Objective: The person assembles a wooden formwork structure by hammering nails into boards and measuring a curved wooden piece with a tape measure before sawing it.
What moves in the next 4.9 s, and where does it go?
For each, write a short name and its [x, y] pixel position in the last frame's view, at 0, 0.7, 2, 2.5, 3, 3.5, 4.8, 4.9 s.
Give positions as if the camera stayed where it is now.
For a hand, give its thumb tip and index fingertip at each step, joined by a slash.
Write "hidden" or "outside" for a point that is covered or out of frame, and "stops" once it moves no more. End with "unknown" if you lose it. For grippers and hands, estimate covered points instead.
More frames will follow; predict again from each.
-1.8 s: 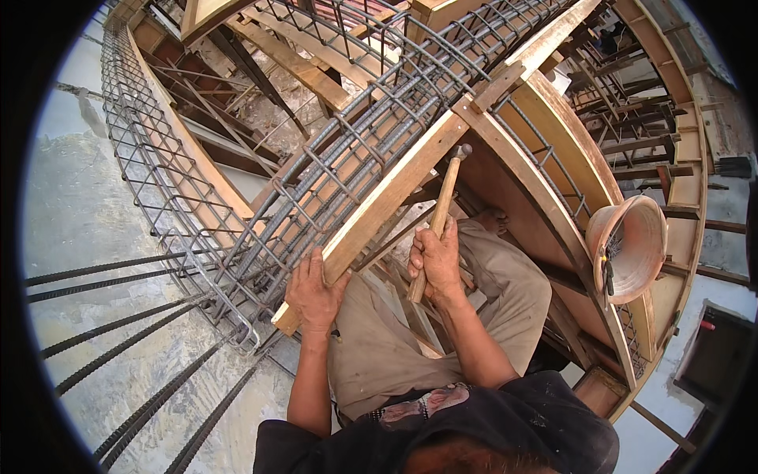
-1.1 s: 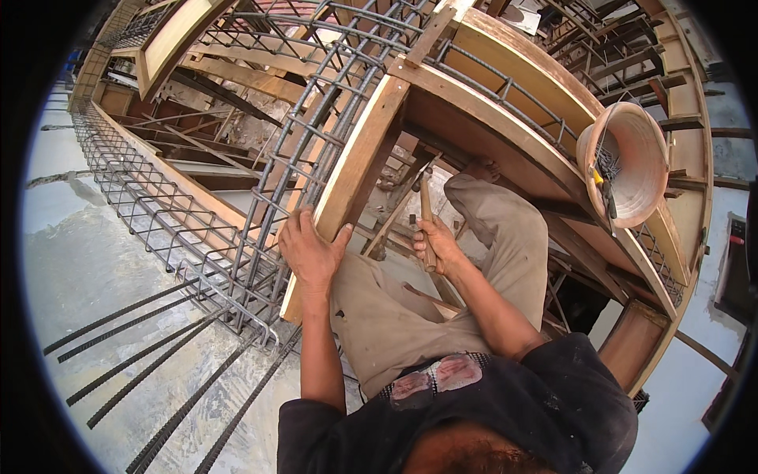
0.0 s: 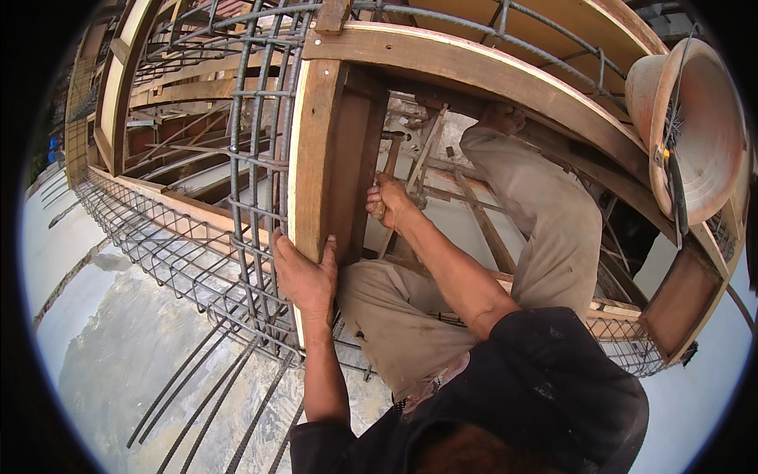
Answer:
timber-framed plywood formwork panel: [329, 178] [316, 200] [308, 217] [289, 261] [291, 278] [287, 296] [287, 284] [286, 280]
left hand: [329, 239]/[285, 232] [327, 234]/[286, 230] [341, 243]/[307, 229] [319, 324]/[288, 318] [297, 333]/[310, 324] [297, 328]/[305, 320] stops
right hand: [379, 174]/[377, 178] [386, 172]/[387, 178] [400, 177]/[394, 184] [421, 176]/[416, 182] [410, 165]/[402, 173] [415, 163]/[408, 169] [391, 195]/[381, 203] [394, 185]/[389, 188]

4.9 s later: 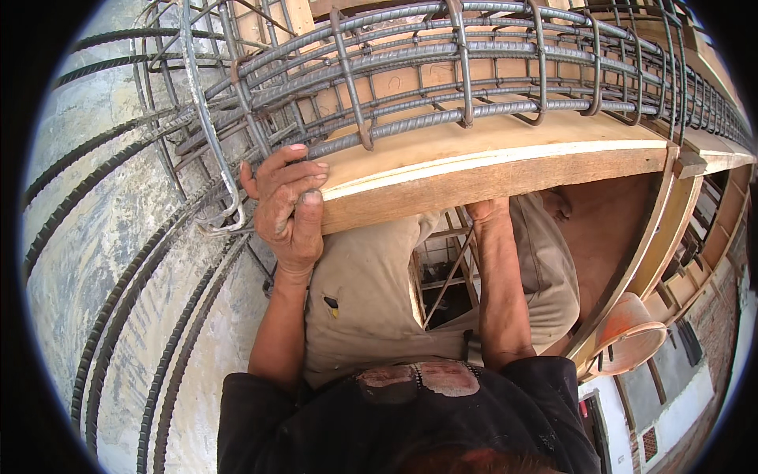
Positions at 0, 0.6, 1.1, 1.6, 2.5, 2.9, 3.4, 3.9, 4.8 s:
wooden-handled hammer: hidden [486, 195] [499, 254] [504, 180] [511, 177] [505, 214] [492, 145] [544, 272] [510, 275]
timber-framed plywood formwork panel: [488, 166] [496, 155] [491, 104] [492, 79] [486, 82] [497, 90] [496, 100] [491, 95] [491, 95]
left hand: [315, 191]/[322, 187] [308, 194]/[315, 189] [331, 154]/[313, 141] [456, 137]/[445, 94] [453, 126]/[440, 85] [474, 137]/[459, 92] [470, 157]/[465, 109] [554, 288]/[555, 259] [526, 278]/[533, 248]
right hand: [487, 160]/[472, 151] [501, 165]/[491, 163] [480, 269]/[479, 269] [498, 180]/[485, 178] [498, 177]/[486, 178] [494, 212]/[481, 217] [482, 136]/[477, 138] [492, 318]/[501, 304] [629, 300]/[631, 297]

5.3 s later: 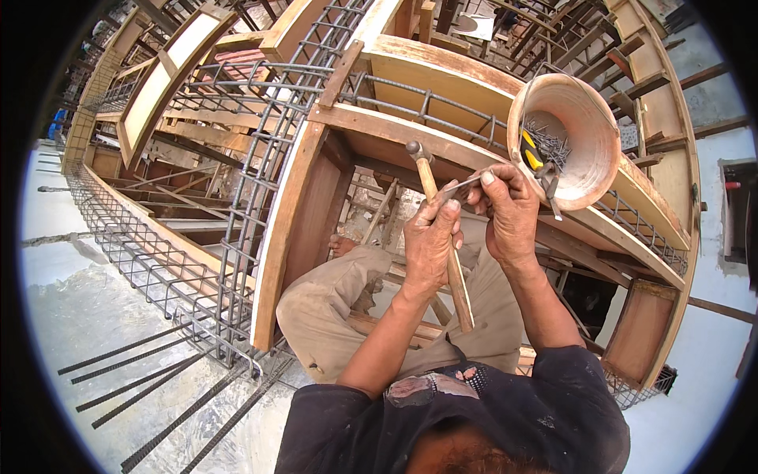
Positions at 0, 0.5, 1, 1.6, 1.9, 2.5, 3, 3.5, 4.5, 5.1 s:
wooden-handled hammer: [441, 225] [399, 235] [402, 209] [393, 212] [403, 219] [374, 219] [376, 219] [400, 213] hidden [411, 213]
timber-framed plywood formwork panel: [298, 219] [298, 219] [298, 219] [298, 219] [298, 219] [298, 219] [298, 219] [298, 219] [337, 223] [330, 210]
left hand: [454, 202]/[454, 188] [384, 209]/[387, 212] [354, 198]/[356, 198] [344, 195]/[350, 193] [345, 197]/[350, 193] [342, 196]/[346, 191] [341, 195]/[345, 191] [345, 203]/[352, 202] [307, 283]/[272, 243] [302, 275]/[262, 240]
right hand: [493, 176]/[490, 172] [400, 249]/[405, 252] [389, 232]/[396, 237] [381, 228]/[388, 233] [379, 228]/[384, 230] [377, 230]/[383, 231] [378, 235]/[384, 238] [386, 233]/[390, 239] [382, 247]/[388, 253] [382, 226]/[388, 232]

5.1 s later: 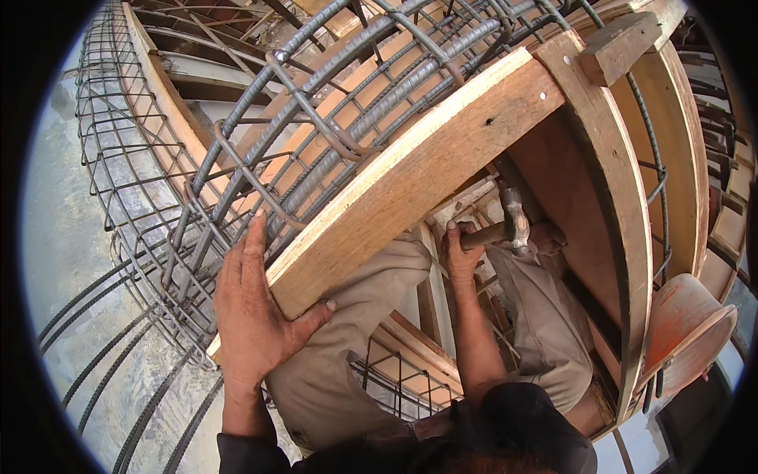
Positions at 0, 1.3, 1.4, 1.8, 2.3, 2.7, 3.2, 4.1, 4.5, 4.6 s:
wooden-handled hammer: [493, 232] [432, 191] [419, 192] [422, 210] [429, 190] [433, 192] [500, 291] [454, 183] [484, 245] [463, 220]
timber-framed plywood formwork panel: [403, 184] [345, 152] [344, 153] [293, 169] [342, 152] [351, 156] [357, 156] [353, 151] [352, 149] [358, 150]
left hand: [318, 305]/[262, 215] [295, 287]/[250, 216] [296, 286]/[250, 216] [280, 292]/[221, 232] [296, 293]/[244, 224] [300, 291]/[252, 220] [299, 297]/[248, 226] [303, 286]/[252, 219] stops
right hand: [447, 224]/[449, 233] [431, 215]/[435, 214] [422, 215]/[427, 215] [419, 222]/[422, 223] [425, 215]/[429, 219] [428, 209]/[432, 214] [444, 220]/[445, 227] [437, 215]/[440, 217] [447, 221]/[446, 223] [447, 221]/[448, 222]

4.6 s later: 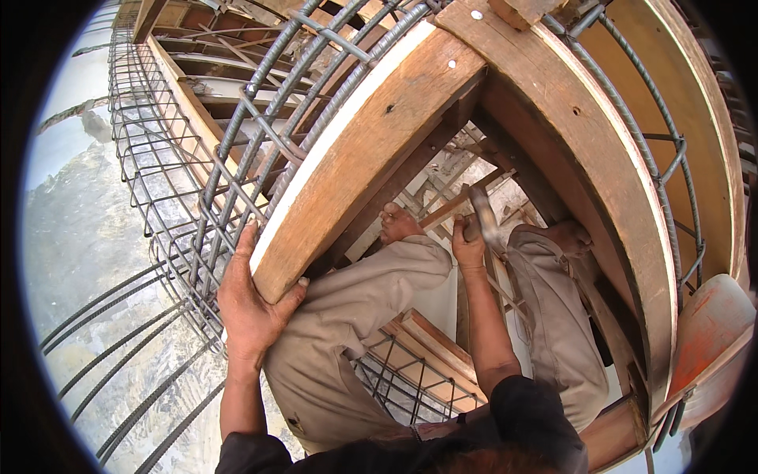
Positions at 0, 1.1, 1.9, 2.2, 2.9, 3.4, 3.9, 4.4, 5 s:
wooden-handled hammer: [478, 223] [446, 181] [466, 185] [456, 184] hidden hidden hidden [501, 290] [499, 277]
timber-framed plywood formwork panel: [358, 160] [362, 163] [364, 163] [370, 170] [363, 217] [327, 233] [337, 229] [341, 201] [347, 200]
left hand: [299, 289]/[252, 228] [302, 284]/[258, 223] [303, 285]/[256, 224] [305, 288]/[260, 229] [322, 311]/[275, 235] [315, 296]/[276, 225] [326, 299]/[278, 224] [316, 262]/[271, 220] [311, 253]/[274, 224]
right hand: [461, 224]/[464, 226] [444, 207]/[454, 214] [440, 218]/[449, 221] [440, 213]/[451, 218] [478, 220]/[466, 227] [481, 221]/[468, 228] [478, 214]/[466, 221] [497, 284]/[492, 295] [492, 268]/[489, 270]

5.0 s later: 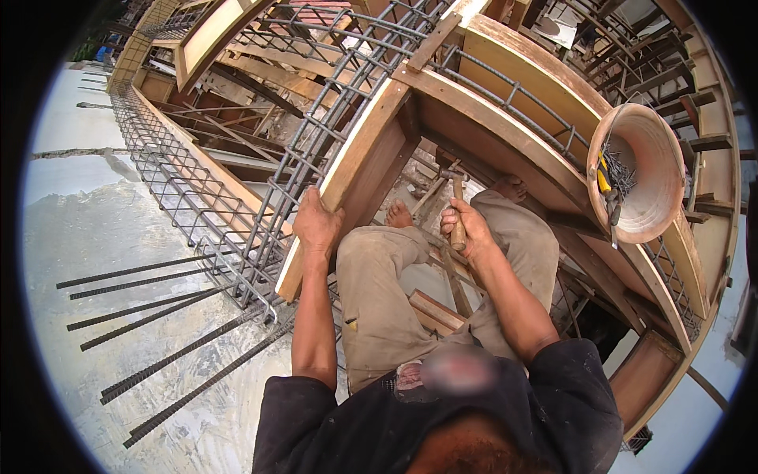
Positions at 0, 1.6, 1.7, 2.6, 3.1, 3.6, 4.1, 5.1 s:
wooden-handled hammer: [457, 206] [486, 191] [485, 189] [536, 177] [531, 123] [482, 158] [489, 153] hidden
timber-framed plywood formwork panel: [359, 172] [370, 213] [371, 213] [409, 227] [416, 221] [375, 198] [366, 204] [232, 128]
left hand: [339, 210]/[316, 192] [399, 215]/[378, 191] [398, 215]/[378, 191] [380, 291]/[351, 252] [363, 305]/[332, 259] [331, 305]/[297, 262] [318, 307]/[281, 258] [210, 334]/[164, 295]
right hand: [450, 199]/[450, 206] [472, 228]/[484, 228] [471, 228]/[482, 228] [507, 188]/[516, 182] [479, 167]/[491, 157] [457, 164]/[472, 158] [462, 162]/[474, 158] unknown

